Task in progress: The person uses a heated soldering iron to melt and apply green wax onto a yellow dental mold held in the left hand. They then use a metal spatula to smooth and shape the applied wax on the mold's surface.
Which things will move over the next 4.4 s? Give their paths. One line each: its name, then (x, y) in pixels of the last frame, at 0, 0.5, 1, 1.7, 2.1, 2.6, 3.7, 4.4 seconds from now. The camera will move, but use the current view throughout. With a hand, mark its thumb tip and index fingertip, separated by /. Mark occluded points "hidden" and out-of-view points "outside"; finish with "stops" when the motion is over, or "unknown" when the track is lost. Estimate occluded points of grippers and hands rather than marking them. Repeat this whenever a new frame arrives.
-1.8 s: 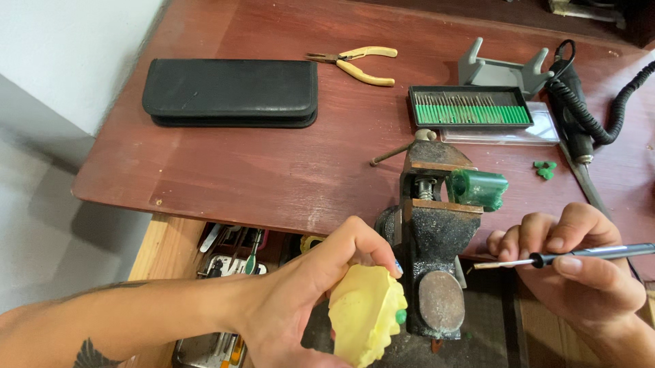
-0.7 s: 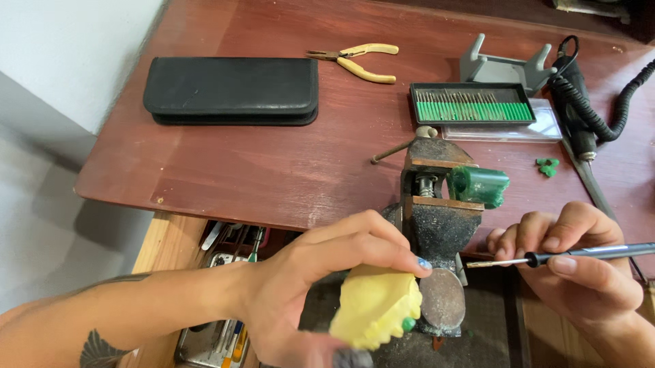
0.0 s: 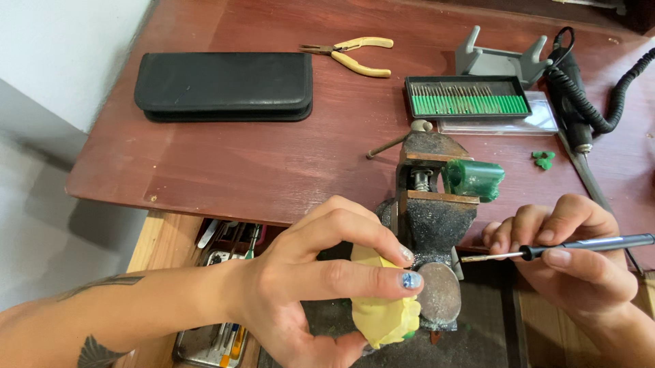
yellow dental mold: (384, 305) (387, 312) (367, 306) (368, 321) (373, 325) (379, 324) (342, 334) (390, 300)
black soldering iron: (561, 248) (560, 248) (559, 249) (550, 247) (551, 248) (549, 248) (550, 246) (578, 233)
left hand: (367, 333)/(405, 286) (373, 309)/(407, 307) (342, 340)/(360, 298) (331, 360)/(338, 306) (335, 364)/(333, 311) (356, 346)/(330, 313) outside/(361, 287) (369, 350)/(392, 242)
right hand: (554, 261)/(548, 248) (554, 263)/(547, 247) (557, 262)/(547, 248) (550, 257)/(548, 242) (551, 256)/(547, 243) (550, 256)/(547, 243) (550, 253)/(545, 241) (565, 242)/(560, 228)

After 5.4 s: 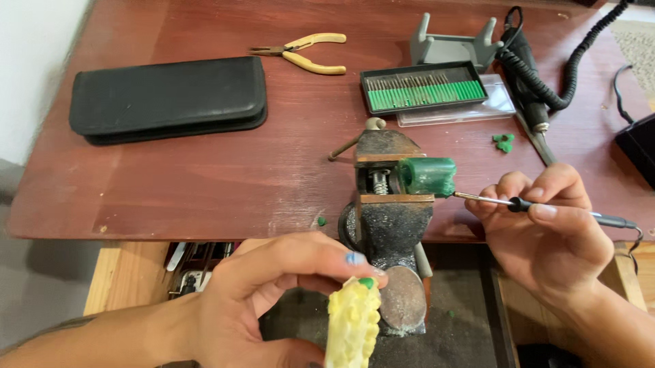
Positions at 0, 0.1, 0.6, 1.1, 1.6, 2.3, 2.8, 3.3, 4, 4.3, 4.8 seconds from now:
yellow dental mold: (353, 325) (351, 328) (357, 328) (358, 333) (359, 334) (358, 334) (357, 336) (356, 337) (354, 340) stops
black soldering iron: (548, 211) (547, 209) (548, 210) (525, 305) (514, 311) (512, 309) (513, 308) (514, 307) stops
left hand: (327, 353)/(357, 271) (321, 364)/(353, 278) (326, 361)/(348, 280) (328, 367)/(349, 300) outside/(347, 298) outside/(345, 298) outside/(346, 300) outside/(344, 300) outside/(346, 302) outside/(345, 308) outside/(346, 308)
right hand: (538, 217)/(537, 206) (538, 217)/(537, 206) (539, 220)/(538, 208) (509, 314)/(517, 298) (499, 324)/(507, 303) (498, 321)/(504, 300) (496, 320)/(505, 299) (496, 319)/(504, 297) (495, 320)/(505, 299) (501, 315)/(506, 295) (500, 316)/(501, 297)

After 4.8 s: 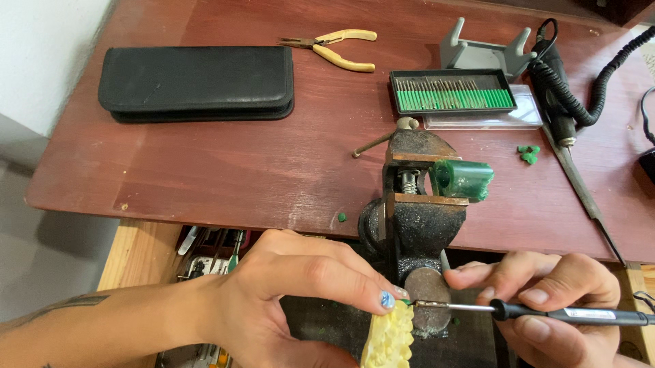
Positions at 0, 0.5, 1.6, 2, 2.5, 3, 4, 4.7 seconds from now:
yellow dental mold: (388, 336) (386, 338) (385, 341) (387, 359) (400, 353) (389, 358) (394, 338) (383, 342)
black soldering iron: (542, 313) (544, 309) (547, 297) (570, 277) (572, 259) (567, 252) stops
left hand: outside/(384, 304) outside/(383, 304) (351, 366)/(387, 313) outside/(388, 345) outside (365, 334)/(374, 362) outside/(395, 364) (367, 353)/outside
right hand: (527, 326)/(532, 307) (531, 322)/(536, 303) (539, 306)/(536, 290) (565, 284)/(557, 271) (564, 267)/(557, 251) (563, 261)/(554, 247) stops

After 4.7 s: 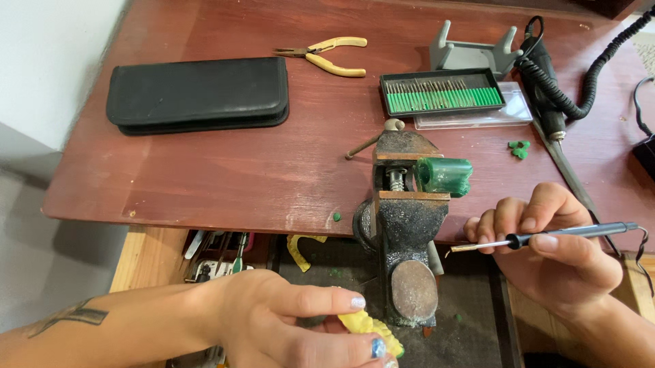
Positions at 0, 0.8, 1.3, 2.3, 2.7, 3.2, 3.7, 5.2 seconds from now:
yellow dental mold: (370, 331) (376, 334) (387, 332) (345, 322) (349, 315) (344, 334) (343, 329) (344, 327)
black soldering iron: (545, 236) (544, 237) (568, 213) (561, 209) (570, 220) (534, 325) (525, 320) (525, 318)
left hand: (356, 341)/(368, 367) (354, 361)/outside (349, 337)/(376, 336) (354, 345)/(372, 329) (364, 325)/(381, 304) (348, 349)/(361, 322) (361, 349)/(369, 312) (360, 346)/(365, 312)
right hand: (544, 247)/(530, 236) (542, 250)/(532, 237) (566, 219)/(559, 210) (554, 215)/(553, 207) (568, 230)/(564, 216) (524, 343)/(528, 321) (514, 336)/(520, 314) (509, 335)/(519, 314)

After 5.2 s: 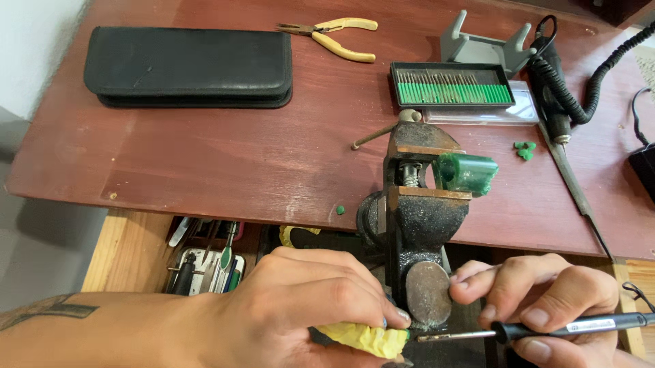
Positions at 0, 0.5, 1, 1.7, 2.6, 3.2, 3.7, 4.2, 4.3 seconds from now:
yellow dental mold: (365, 339) (367, 339) (367, 340) (368, 338) (369, 341) (371, 342) (364, 329) (394, 350) (408, 351)
black soldering iron: (542, 329) (544, 328) (545, 328) (542, 327) (542, 326) (544, 326) (574, 317) outside outside
left hand: (385, 361)/(387, 322) (382, 362)/(391, 323) (382, 362)/(387, 322) (377, 359)/(386, 322) (384, 360)/(386, 326) (381, 360)/(388, 328) (382, 353)/(380, 321) outside/(395, 330) outside/(416, 326)
right hand: (524, 345)/(538, 325) (525, 344)/(536, 323) (525, 342)/(536, 322) (522, 342)/(533, 322) (526, 337)/(534, 317) (527, 340)/(531, 316) (557, 319)/(543, 303) outside outside

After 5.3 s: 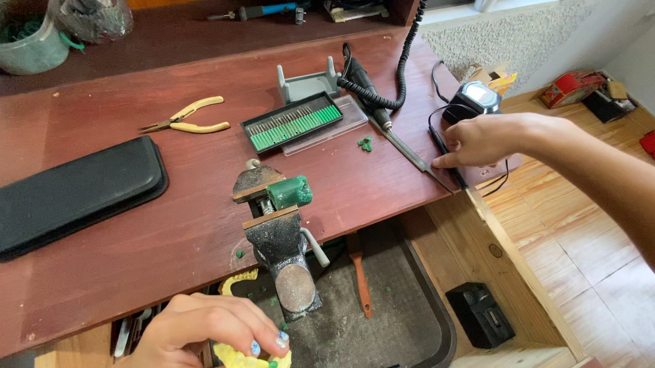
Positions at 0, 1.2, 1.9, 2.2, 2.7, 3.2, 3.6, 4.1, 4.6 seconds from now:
yellow dental mold: (251, 358) (232, 345) (243, 351) (237, 326) (231, 319) (245, 308) (242, 320) (255, 317) (249, 314)
thin metal spatula: hidden hidden (350, 337) (371, 288) (354, 295) (355, 293) (356, 291) (332, 292) (321, 300)
left hand: outside/(254, 355) outside/(241, 330) outside/(248, 343) (247, 346)/(248, 315) (246, 339)/(243, 304) (245, 320)/(256, 292) (274, 354)/(239, 294) (279, 357)/(254, 290) (264, 343)/(254, 287)
right hand: (433, 167)/(461, 158) (352, 282)/(349, 278) (358, 328)/(357, 319) (383, 293)/(381, 285) (339, 273)/(337, 277) (331, 275)/(330, 277) (358, 298)/(370, 301) (359, 300)/(331, 276) (347, 287)/(334, 278)

